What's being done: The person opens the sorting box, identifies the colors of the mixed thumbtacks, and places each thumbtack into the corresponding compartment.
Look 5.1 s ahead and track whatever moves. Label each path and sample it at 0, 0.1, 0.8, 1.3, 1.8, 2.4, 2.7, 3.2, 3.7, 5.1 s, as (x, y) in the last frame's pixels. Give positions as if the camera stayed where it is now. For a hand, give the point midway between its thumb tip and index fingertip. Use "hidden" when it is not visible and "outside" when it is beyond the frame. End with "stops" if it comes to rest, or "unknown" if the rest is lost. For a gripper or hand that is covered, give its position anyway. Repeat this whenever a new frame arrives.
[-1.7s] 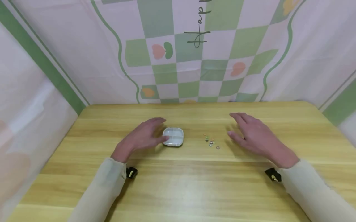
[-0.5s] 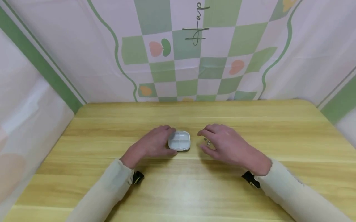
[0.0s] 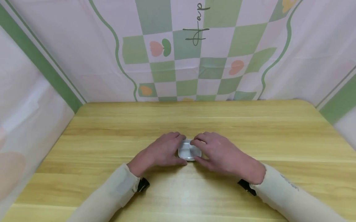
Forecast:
white four-compartment sorting box with clear lid: (190, 150) (190, 151) (189, 154) (190, 154) (191, 154) (192, 154) (191, 154) (192, 154) (192, 155) (195, 156)
left hand: (193, 151) (195, 152) (199, 157) (197, 159) (197, 161) (197, 162) stops
right hand: (200, 151) (200, 153) (198, 163) (198, 163) (200, 161) (202, 160) (202, 161) (200, 162) (201, 162) (200, 143)

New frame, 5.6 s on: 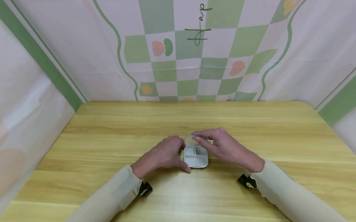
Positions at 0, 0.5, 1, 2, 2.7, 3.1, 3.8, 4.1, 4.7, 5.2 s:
white four-compartment sorting box with clear lid: (196, 156) (196, 156) (196, 156) (197, 156) (192, 152) (189, 148) stops
left hand: (195, 162) (195, 162) (195, 162) (198, 158) (195, 153) (192, 150) stops
right hand: (202, 138) (202, 136) (202, 135) (202, 135) (206, 129) (210, 127) (220, 141) (222, 144) (224, 145) (223, 141)

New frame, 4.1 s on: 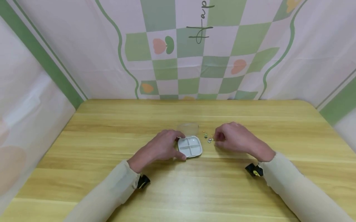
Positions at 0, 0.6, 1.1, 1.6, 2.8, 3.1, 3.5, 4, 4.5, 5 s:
red-rimmed thumbtack: (216, 144) (216, 143) (215, 141) (211, 134) (199, 141) (198, 144) (197, 146) stops
right hand: (223, 143) (225, 144) (224, 140) (219, 134) (208, 141) (207, 143) (206, 146) (204, 146) unknown

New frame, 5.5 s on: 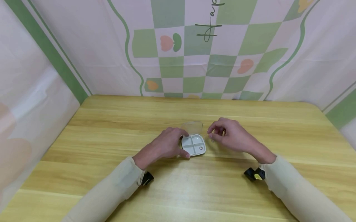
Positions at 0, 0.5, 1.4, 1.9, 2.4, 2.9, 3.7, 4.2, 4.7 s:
red-rimmed thumbtack: (214, 139) (214, 139) (214, 139) (213, 139) (213, 139) (213, 138) (209, 139) (205, 141) (201, 147)
right hand: (217, 135) (222, 134) (221, 138) (221, 140) (222, 140) (222, 139) (217, 140) (213, 142) (209, 147)

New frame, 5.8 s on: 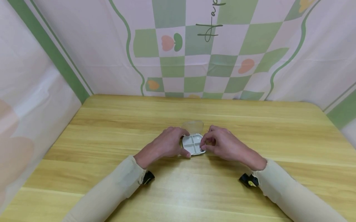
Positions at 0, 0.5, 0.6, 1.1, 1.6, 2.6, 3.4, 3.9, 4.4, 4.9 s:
right hand: (209, 147) (211, 143) (212, 142) (215, 139) (219, 137) (220, 142) (221, 142) (219, 140) (217, 138) (216, 137)

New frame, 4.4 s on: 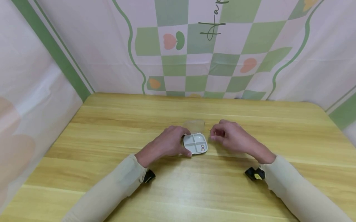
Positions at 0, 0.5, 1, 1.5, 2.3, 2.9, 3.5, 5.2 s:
green-rimmed thumbtack: (211, 138) (209, 136) (205, 136) (200, 134) (201, 137) stops
right hand: (219, 138) (217, 137) (213, 136) (208, 135) (209, 137) (209, 136) (212, 134) (220, 135)

